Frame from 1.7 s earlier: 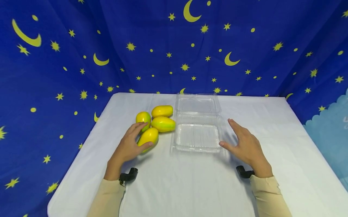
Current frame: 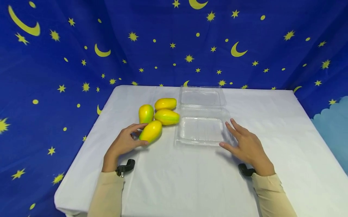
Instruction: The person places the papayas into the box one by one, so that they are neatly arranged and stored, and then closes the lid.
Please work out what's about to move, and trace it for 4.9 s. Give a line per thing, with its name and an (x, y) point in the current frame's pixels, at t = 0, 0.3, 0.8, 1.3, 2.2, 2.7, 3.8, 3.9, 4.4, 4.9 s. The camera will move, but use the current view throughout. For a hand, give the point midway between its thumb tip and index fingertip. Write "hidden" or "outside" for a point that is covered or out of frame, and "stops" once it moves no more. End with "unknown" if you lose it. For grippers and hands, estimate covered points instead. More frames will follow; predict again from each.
yellow-green papaya: (151, 133) (151, 132) (152, 133) (151, 133) (164, 125) (181, 119) (205, 125) (207, 126) (214, 130) (217, 132)
left hand: (147, 134) (147, 133) (147, 134) (147, 134) (158, 126) (175, 119) (200, 125) (202, 126) (210, 130) (212, 131)

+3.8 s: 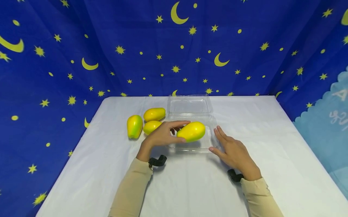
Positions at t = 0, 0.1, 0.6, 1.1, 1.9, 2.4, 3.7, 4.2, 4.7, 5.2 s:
yellow-green papaya: (191, 132) (193, 133) (200, 137) (203, 138) (203, 139) (202, 140) stops
left hand: (187, 132) (189, 132) (197, 136) (199, 137) (199, 138) (198, 139) (181, 119) (161, 113) (146, 113) (144, 116)

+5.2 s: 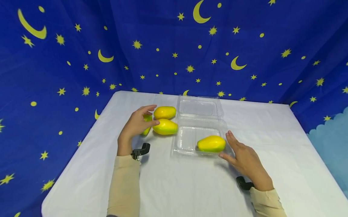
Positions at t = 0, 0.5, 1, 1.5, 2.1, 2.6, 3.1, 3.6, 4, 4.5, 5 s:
yellow-green papaya: (165, 127) (165, 127) (165, 127) (166, 127) (166, 127) (165, 127) (163, 125) (162, 122) (163, 120) (167, 118) (172, 113)
left hand: (156, 114) (159, 119) (161, 123) (163, 126) (163, 127) (162, 126) (160, 124) (159, 122) (159, 120) (162, 118) (167, 113)

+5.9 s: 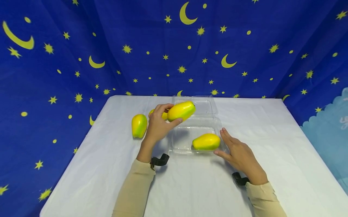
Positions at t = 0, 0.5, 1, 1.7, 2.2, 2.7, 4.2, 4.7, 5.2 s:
yellow-green papaya: (182, 112) (191, 116) (199, 119) (204, 123) stops
left hand: (177, 113) (187, 117) (195, 119) (200, 122) (199, 122) (199, 124) (194, 118) (183, 110) (166, 105)

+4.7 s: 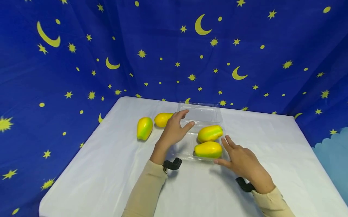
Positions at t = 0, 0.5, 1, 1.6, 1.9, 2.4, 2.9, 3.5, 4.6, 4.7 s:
left hand: (190, 116) (174, 110) (160, 109) (151, 113) (148, 117) (146, 120) (145, 123) (144, 124) (143, 121) (144, 120)

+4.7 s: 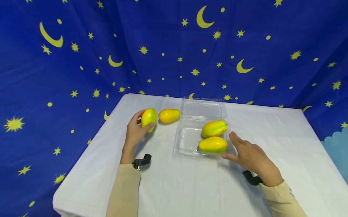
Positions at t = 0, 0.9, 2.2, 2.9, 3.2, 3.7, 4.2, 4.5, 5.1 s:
yellow-green papaya: (149, 119) (160, 114) (179, 111) (186, 113) (188, 115) (192, 119) (192, 122) stops
left hand: (147, 117) (158, 112) (179, 111) (187, 115) (189, 117) (192, 121) (193, 124) stops

